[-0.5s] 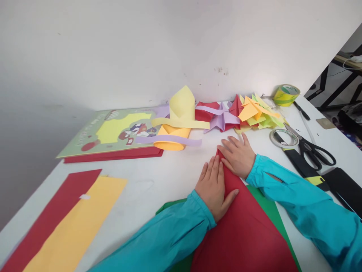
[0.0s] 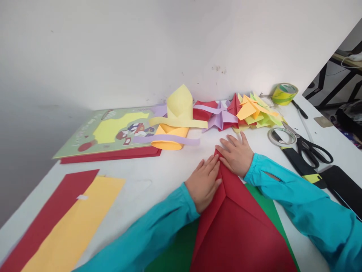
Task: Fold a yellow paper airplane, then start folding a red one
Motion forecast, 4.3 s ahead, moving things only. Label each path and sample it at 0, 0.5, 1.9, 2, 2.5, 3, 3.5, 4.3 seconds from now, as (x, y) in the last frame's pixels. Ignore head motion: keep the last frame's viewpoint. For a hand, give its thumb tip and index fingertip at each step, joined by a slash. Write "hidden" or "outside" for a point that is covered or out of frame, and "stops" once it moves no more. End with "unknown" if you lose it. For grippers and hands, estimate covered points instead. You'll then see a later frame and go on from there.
left hand: (222, 180)/(222, 161) (225, 192)/(222, 162) stops
right hand: (219, 157)/(215, 146) (219, 157)/(215, 146) (217, 176)/(207, 152) (217, 176)/(207, 153) (216, 177)/(209, 151) (215, 176)/(217, 146) stops

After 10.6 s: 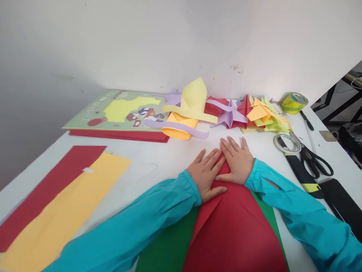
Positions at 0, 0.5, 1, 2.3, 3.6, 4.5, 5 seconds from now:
red folded paper sheet: (232, 221) (234, 223) (235, 222) (234, 229) stops
left hand: (228, 190)/(225, 157) (227, 190)/(223, 155) (227, 191)/(223, 156) (223, 201)/(222, 169) (185, 223)/(206, 210) (167, 251)/(196, 243) (160, 265)/(185, 271)
right hand: (213, 174)/(219, 144) (212, 177)/(220, 144) (212, 176)/(220, 144) (218, 161)/(219, 144) stops

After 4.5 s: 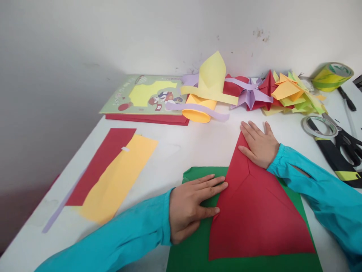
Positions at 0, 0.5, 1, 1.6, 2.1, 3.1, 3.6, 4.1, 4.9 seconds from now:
red folded paper sheet: (257, 206) (257, 206) (256, 207) (256, 206) (254, 206) (252, 196) (249, 192) (248, 191) (246, 192)
left hand: (198, 218)/(223, 215) (193, 228)/(215, 236) (236, 173)/(246, 168) (239, 171)/(250, 168) (240, 170)/(251, 168) (241, 150)/(242, 136) (242, 149)/(245, 137) stops

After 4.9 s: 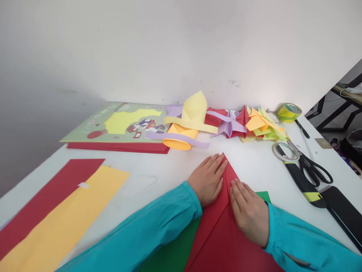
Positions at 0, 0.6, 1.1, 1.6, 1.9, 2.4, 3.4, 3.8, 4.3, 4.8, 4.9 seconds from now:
red folded paper sheet: (226, 227) (227, 229) (227, 231) (234, 231) stops
left hand: (223, 179)/(227, 161) (227, 179)/(227, 161) (231, 183)/(226, 161) (232, 187)/(226, 162) stops
right hand: (236, 202)/(228, 189) (234, 205)/(227, 191) (232, 206)/(226, 192) (243, 192)/(229, 187) (235, 168)/(227, 163) (228, 165)/(221, 163) (225, 159)/(222, 154) (225, 160)/(222, 153) (225, 160)/(221, 157) (226, 162)/(222, 158) (227, 163)/(223, 159)

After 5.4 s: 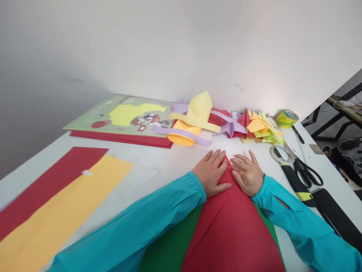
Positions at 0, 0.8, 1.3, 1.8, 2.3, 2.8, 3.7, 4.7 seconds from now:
left hand: (230, 185)/(227, 161) (232, 186)/(226, 161) (232, 190)/(231, 161) (232, 189)/(232, 162) (232, 190)/(231, 162) (231, 192)/(231, 162) (231, 191)/(232, 162) (223, 184)/(222, 166)
right hand: (234, 171)/(227, 168) (247, 194)/(239, 189) (247, 204)/(241, 194) (245, 210)/(241, 200) (258, 221)/(251, 218) (265, 210)/(251, 204) (294, 251)/(283, 261) (232, 183)/(226, 172)

